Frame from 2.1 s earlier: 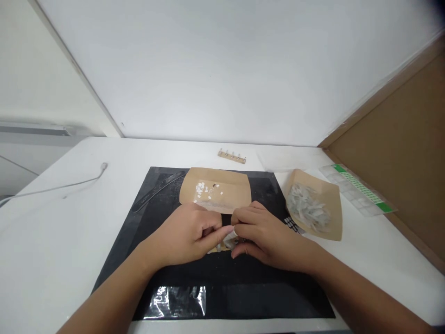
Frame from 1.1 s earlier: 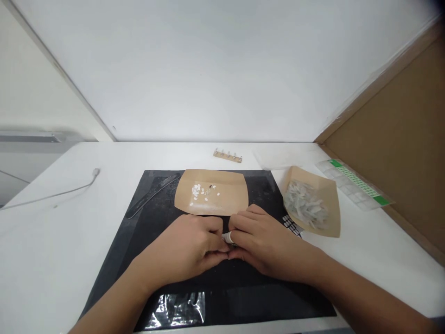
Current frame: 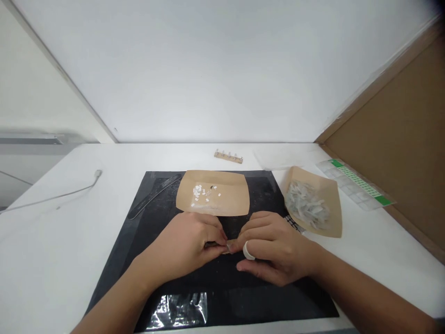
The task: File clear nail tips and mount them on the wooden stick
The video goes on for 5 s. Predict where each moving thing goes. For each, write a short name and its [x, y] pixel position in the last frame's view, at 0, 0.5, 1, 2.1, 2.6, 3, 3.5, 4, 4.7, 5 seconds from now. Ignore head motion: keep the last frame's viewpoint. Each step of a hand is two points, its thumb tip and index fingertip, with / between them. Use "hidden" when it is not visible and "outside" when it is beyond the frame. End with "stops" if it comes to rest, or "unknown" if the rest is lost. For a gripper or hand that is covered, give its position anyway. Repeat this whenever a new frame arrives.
left hand: [229, 248]/[230, 251] [228, 247]/[228, 253] [222, 248]/[221, 255] [225, 248]/[225, 251] [224, 247]/[222, 249] [224, 243]/[221, 247] [221, 242]/[222, 247] [227, 238]/[219, 241] [236, 258]/[222, 246] [233, 252]/[224, 247]
right hand: [239, 270]/[250, 262] [236, 265]/[249, 265] [234, 257]/[251, 263] [240, 260]/[249, 260] unknown

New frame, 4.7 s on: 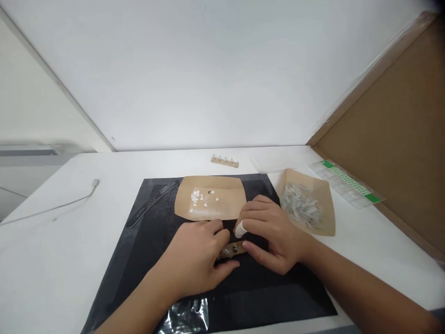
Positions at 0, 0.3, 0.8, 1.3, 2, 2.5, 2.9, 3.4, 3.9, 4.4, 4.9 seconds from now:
left hand: [235, 261]/[221, 250] [232, 256]/[223, 251] [230, 257]/[224, 251] [231, 257]/[223, 250] [232, 293]/[219, 218] [217, 275]/[212, 244] [211, 264]/[210, 245] [215, 269]/[211, 246] [218, 271]/[213, 249] [217, 273]/[212, 249] [221, 277]/[218, 249]
right hand: [246, 245]/[245, 240] [246, 249]/[244, 242] [246, 248]/[245, 244] [246, 249]/[248, 246] [235, 252]/[230, 244] [230, 252]/[231, 249] [230, 251]/[233, 248] [227, 254]/[233, 248] [228, 259]/[232, 249] [225, 268]/[230, 248] [238, 272]/[235, 248]

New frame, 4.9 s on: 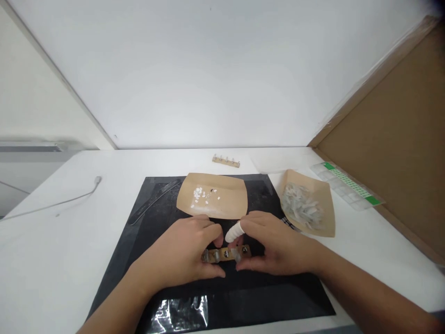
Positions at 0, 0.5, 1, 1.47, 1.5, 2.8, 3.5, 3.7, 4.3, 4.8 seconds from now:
wooden stick with metal studs: [227, 254] [227, 255] [227, 255] [228, 256] [228, 256] [234, 254] [236, 251] stops
left hand: [221, 275]/[218, 247] [221, 278]/[221, 254] [225, 278]/[221, 255] [232, 271]/[233, 260] [232, 270]/[234, 261] [239, 260]/[242, 261] [241, 253]/[238, 263] [239, 254]/[234, 264] [237, 254]/[230, 266] [241, 253]/[237, 263]
right hand: [238, 271]/[236, 247] [245, 266]/[241, 249] [246, 264]/[238, 249] [245, 265]/[239, 248] [245, 265]/[239, 248] [248, 264]/[252, 267] [245, 263]/[260, 273] [250, 263]/[258, 272] [252, 264]/[260, 269] [251, 263]/[260, 268]

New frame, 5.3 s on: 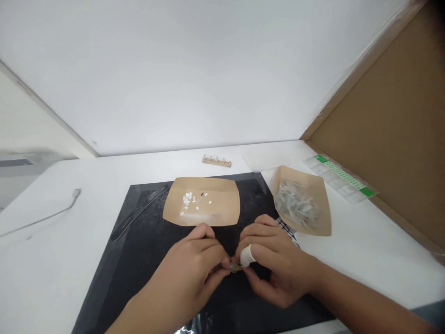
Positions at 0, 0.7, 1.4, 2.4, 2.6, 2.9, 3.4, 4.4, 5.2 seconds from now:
left hand: [228, 267]/[230, 273] [225, 269]/[228, 271] [220, 273]/[231, 272] [226, 273]/[226, 268] [227, 273]/[227, 266] [225, 270]/[227, 266] [230, 279]/[231, 261] [187, 221]/[191, 186] unknown
right hand: [250, 267]/[245, 268] [241, 269]/[242, 266] [236, 286]/[240, 263] [243, 277]/[240, 262] [243, 277]/[240, 262] [243, 275]/[239, 259] [244, 277]/[243, 258] [277, 180]/[267, 176] [293, 209]/[300, 194]

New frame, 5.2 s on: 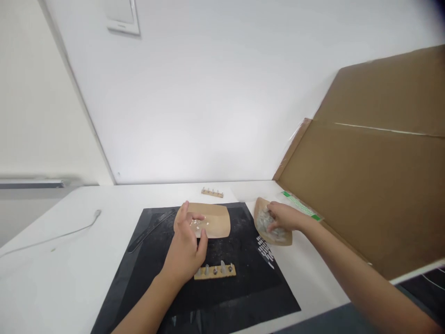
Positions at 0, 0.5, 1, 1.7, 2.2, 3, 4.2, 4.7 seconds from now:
clear nail tip: hidden hidden hidden [264, 207] [224, 226] [220, 231] stops
right hand: [269, 230]/[272, 219] [268, 212]/[270, 211] [268, 206]/[269, 203] [264, 208]/[277, 201] [220, 222]/[228, 215] [222, 231]/[221, 229] [222, 234]/[220, 234] [222, 234]/[224, 237]

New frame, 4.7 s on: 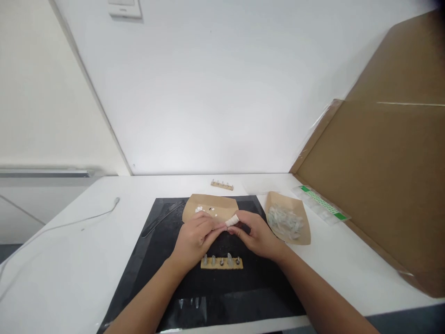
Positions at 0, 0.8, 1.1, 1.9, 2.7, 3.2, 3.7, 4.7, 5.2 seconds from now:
clear nail tip: [227, 227] [232, 220] [231, 220] [220, 208] [214, 213] [214, 211] [213, 214] [214, 208] [215, 207]
black nail file: [161, 219] [165, 213] [162, 200] [211, 216] [208, 214] [206, 214] [207, 214] stops
left hand: [224, 227]/[225, 227] [167, 215]/[164, 213] [166, 203]/[162, 200] [212, 214]/[215, 231] [211, 213]/[216, 220] [209, 212]/[215, 219] stops
right hand: [230, 228]/[232, 231] [236, 219]/[240, 226] [234, 219]/[241, 227] [228, 208]/[230, 219] [220, 210]/[222, 219] stops

